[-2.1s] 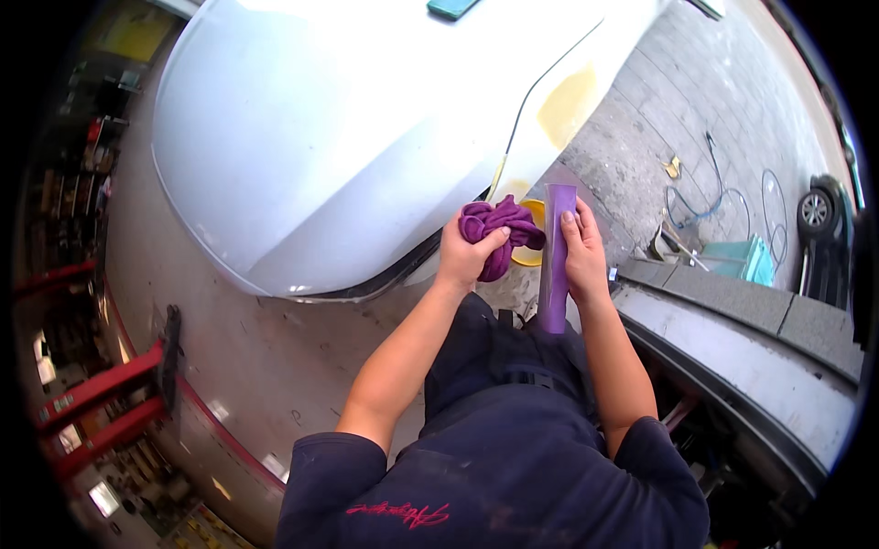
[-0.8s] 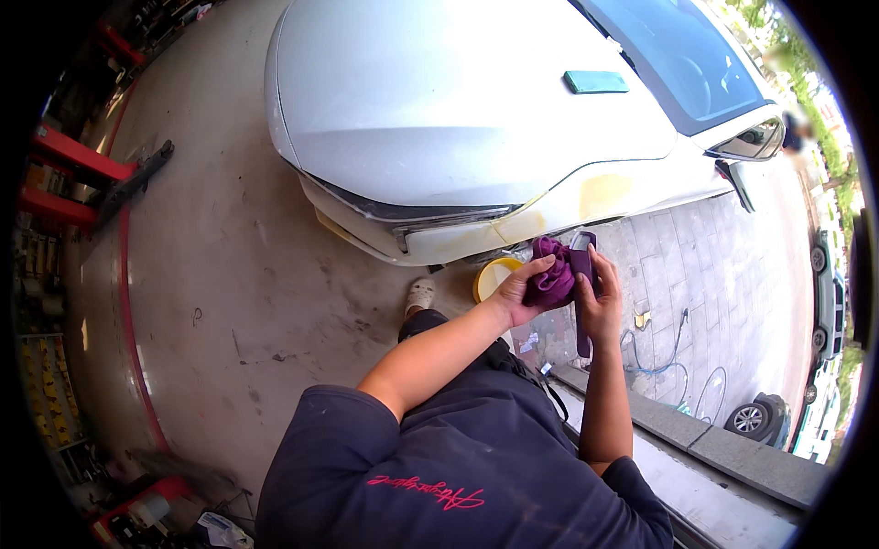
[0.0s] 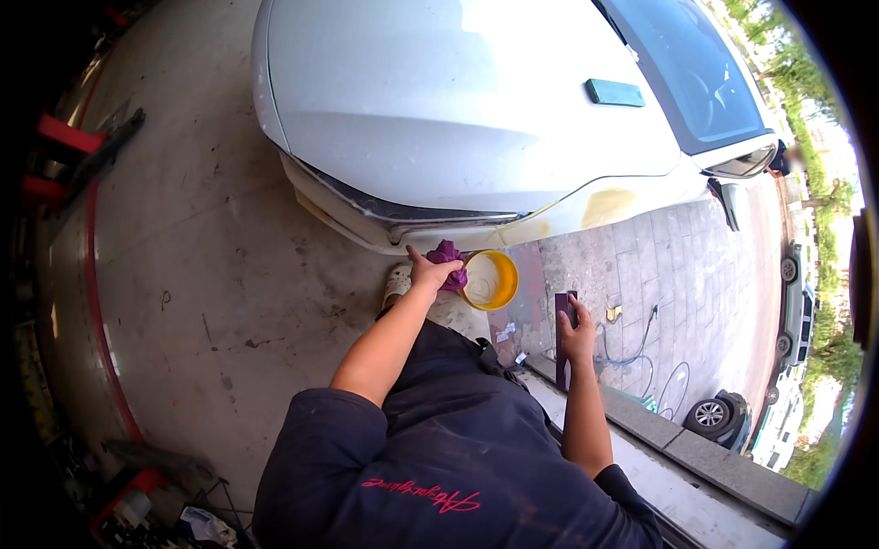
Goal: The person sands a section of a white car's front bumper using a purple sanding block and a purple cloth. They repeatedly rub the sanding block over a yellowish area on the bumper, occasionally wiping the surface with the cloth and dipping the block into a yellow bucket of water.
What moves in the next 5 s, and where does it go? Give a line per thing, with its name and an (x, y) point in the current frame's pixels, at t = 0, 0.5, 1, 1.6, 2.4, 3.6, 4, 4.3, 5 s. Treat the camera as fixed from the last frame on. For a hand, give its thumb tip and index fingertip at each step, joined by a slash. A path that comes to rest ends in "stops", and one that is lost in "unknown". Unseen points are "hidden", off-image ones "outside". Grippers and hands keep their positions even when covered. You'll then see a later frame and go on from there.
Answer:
purple cloth: (448, 265) (446, 251) (454, 247) (497, 285) (497, 288) hidden (485, 274) (529, 265) (607, 172)
black sanding block with purple sandpaper: (564, 339) (557, 345) (552, 347) (544, 348) (499, 340) (445, 287) (492, 308) (528, 313) (574, 217)
left hand: (460, 264)/(405, 246) (459, 248)/(406, 228) (466, 243)/(408, 229) (511, 277)/(508, 278) (507, 287)/(500, 293) (444, 260)/(438, 262) (489, 261)/(486, 268) (532, 253)/(529, 248) (592, 176)/(620, 172)
right hand: (559, 313)/(570, 296) (553, 318)/(564, 302) (549, 319)/(559, 305) (551, 318)/(561, 312) (530, 333)/(512, 326) (462, 276)/(455, 276) (511, 304)/(495, 292) (547, 308)/(536, 288) (569, 204)/(589, 214)

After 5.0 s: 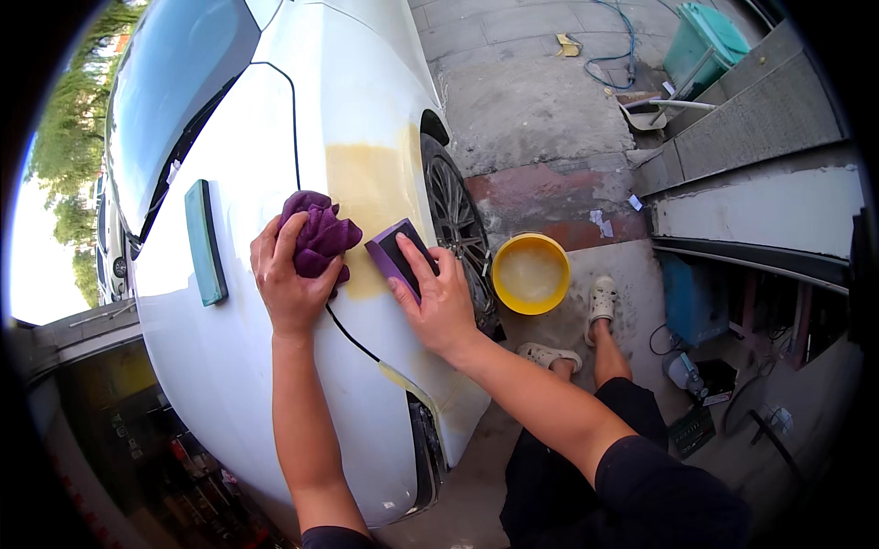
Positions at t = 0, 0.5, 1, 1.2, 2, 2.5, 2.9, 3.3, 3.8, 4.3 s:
purple cloth: (317, 236) (341, 144) (316, 253) (293, 206) (282, 183) (290, 165) (290, 163) (289, 163) (279, 170) (280, 172)
black sanding block with purple sandpaper: (412, 269) (403, 279) (402, 301) (400, 292) (381, 205) (389, 162) (380, 158) (379, 157) (369, 178) (366, 222)
left hand: (334, 255)/(307, 215) (351, 162)/(342, 137) (326, 272)/(310, 236) (302, 222)/(283, 188) (297, 180)/(267, 159) (300, 162)/(269, 146) (303, 159)/(273, 140) (300, 160)/(269, 141) (287, 161)/(260, 147) (291, 160)/(263, 146)
right hand: (393, 283)/(404, 236) (382, 297)/(392, 251) (385, 326)/(376, 282) (380, 317)/(376, 269) (362, 208)/(370, 165) (361, 144)/(379, 110) (356, 138)/(374, 105) (354, 140)/(373, 106) (345, 159)/(364, 123) (340, 200)/(350, 156)

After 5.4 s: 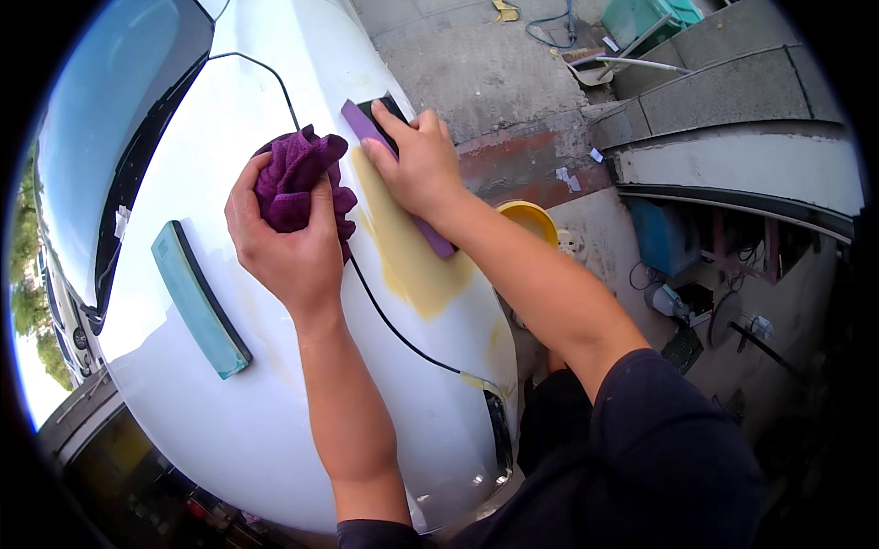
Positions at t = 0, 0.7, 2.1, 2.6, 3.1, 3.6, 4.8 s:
purple cloth: (302, 183) (302, 182) (312, 179) (318, 175) (352, 173) (334, 187) (338, 187)
black sanding block with purple sandpaper: (400, 173) (440, 186) (470, 196) (458, 158) (468, 189) (429, 215) (438, 216)
left hand: (321, 172)/(272, 155) (319, 175)/(266, 157) (334, 180)/(280, 152) (337, 178)/(285, 147) (391, 198)/(335, 159) (406, 205)/(343, 161) (402, 197)/(349, 157)
right hand: (369, 160)/(381, 116) (407, 153)/(405, 127) (480, 164)/(434, 135) (455, 104)/(426, 112) (493, 128)/(424, 136) (468, 162)/(408, 158) (479, 151)/(408, 156)

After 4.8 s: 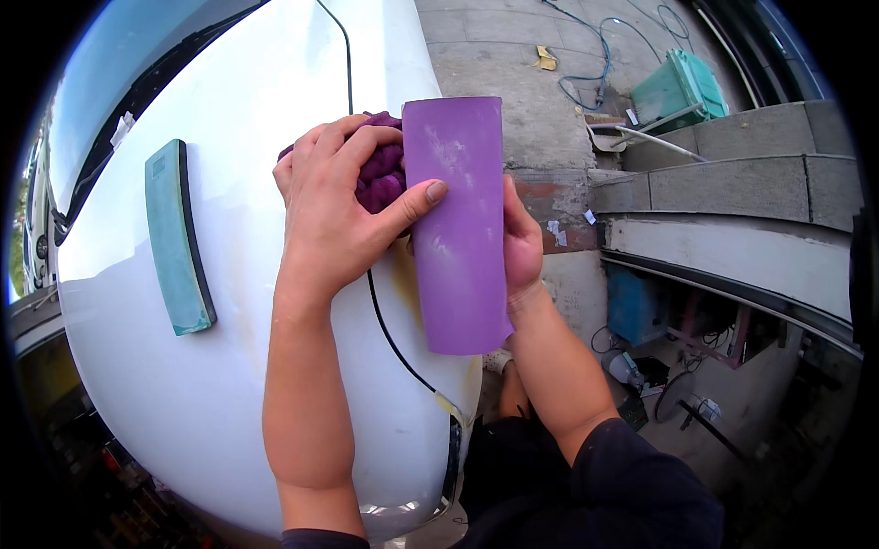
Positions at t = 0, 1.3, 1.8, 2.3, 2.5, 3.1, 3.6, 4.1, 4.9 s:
purple cloth: (371, 165) (395, 173) (404, 196) (428, 244) (426, 246) (419, 220) (384, 170) (357, 130) (342, 138)
black sanding block with purple sandpaper: (459, 225) (496, 149) (482, 141) (455, 136) (458, 142) (500, 125) (481, 219) (448, 236) (457, 221)
left hand: (436, 194)/(390, 140) (476, 259)/(430, 165) (462, 211)/(437, 165) (436, 182)/(412, 164) (436, 183)/(410, 163) (457, 233)/(413, 168) (352, 178)/(344, 141) (392, 165)/(358, 108) (353, 170)/(357, 136)
right hand: (512, 176)/(445, 159) (526, 78)/(473, 88) (510, 89)/(485, 101) (455, 193)/(400, 128) (458, 196)/(419, 153) (491, 156)/(490, 104) (453, 178)/(462, 145) (410, 218)/(427, 169) (430, 178)/(450, 148)

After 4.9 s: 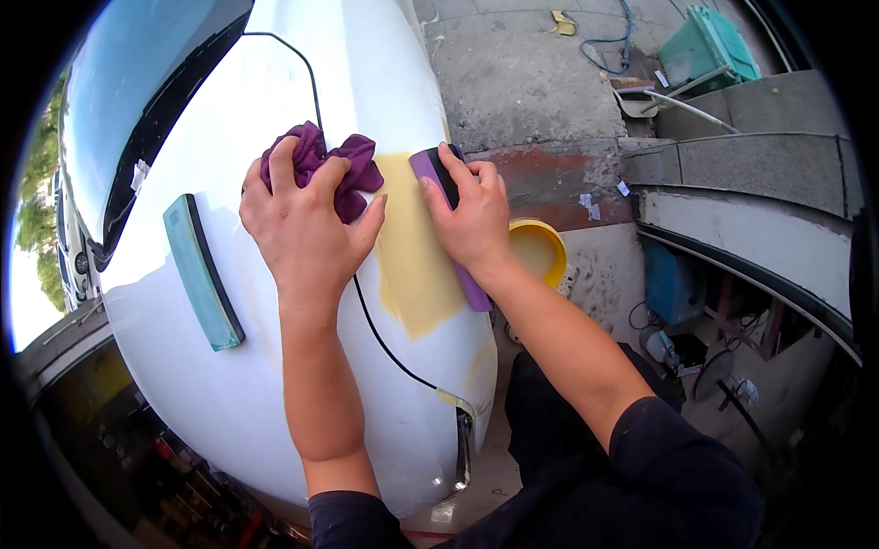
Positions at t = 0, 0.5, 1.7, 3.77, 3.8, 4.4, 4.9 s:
purple cloth: (323, 170) (312, 167) (341, 198) (313, 187) (315, 186) (325, 177) (313, 183)
black sanding block with purple sandpaper: (455, 225) (422, 189) (426, 166) (414, 252) (416, 260) (432, 158) (413, 201)
left hand: (339, 197)/(336, 167) (342, 172)/(322, 170) (342, 196)/(335, 183) (304, 172)/(298, 163) (307, 170)/(300, 161) (321, 167)/(313, 157) (305, 171)/(298, 162)
right hand: (422, 186)/(442, 150) (386, 150)/(408, 113) (393, 127)/(418, 96) (372, 225)/(387, 174) (373, 237)/(388, 184) (405, 121)/(427, 94) (376, 171)/(395, 128)

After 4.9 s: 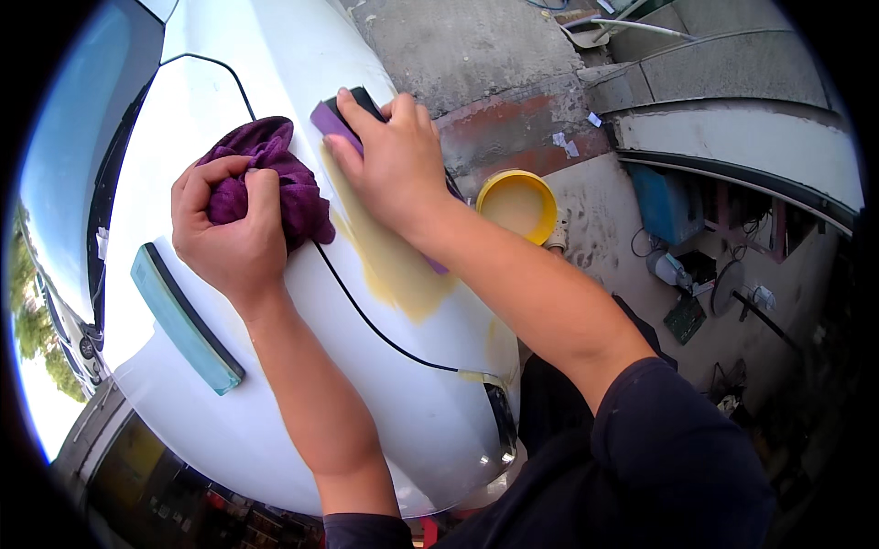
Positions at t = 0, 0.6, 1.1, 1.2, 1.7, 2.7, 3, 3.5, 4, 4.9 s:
purple cloth: (268, 181) (277, 175) (278, 175) (274, 185) (275, 180) (275, 179) (284, 167) (275, 184) stops
black sanding block with purple sandpaper: (385, 173) (397, 165) (400, 143) (413, 219) (412, 195) (398, 159) (401, 109) (394, 180) (389, 185) (394, 125)
left hand: (255, 171)/(246, 164) (264, 165)/(256, 155) (273, 165)/(262, 154) (271, 174)/(261, 164) (272, 168)/(263, 159) (272, 167)/(262, 158) (279, 163)/(269, 151) (269, 173)/(259, 161) stops
right hand: (336, 152)/(345, 102) (353, 129)/(367, 84) (356, 119)/(369, 79) (366, 195)/(371, 140) (365, 178)/(372, 127) (355, 134)/(370, 93) (361, 81)/(376, 52) (353, 169)/(359, 118) (337, 160)/(348, 112) (354, 116)/(355, 79)

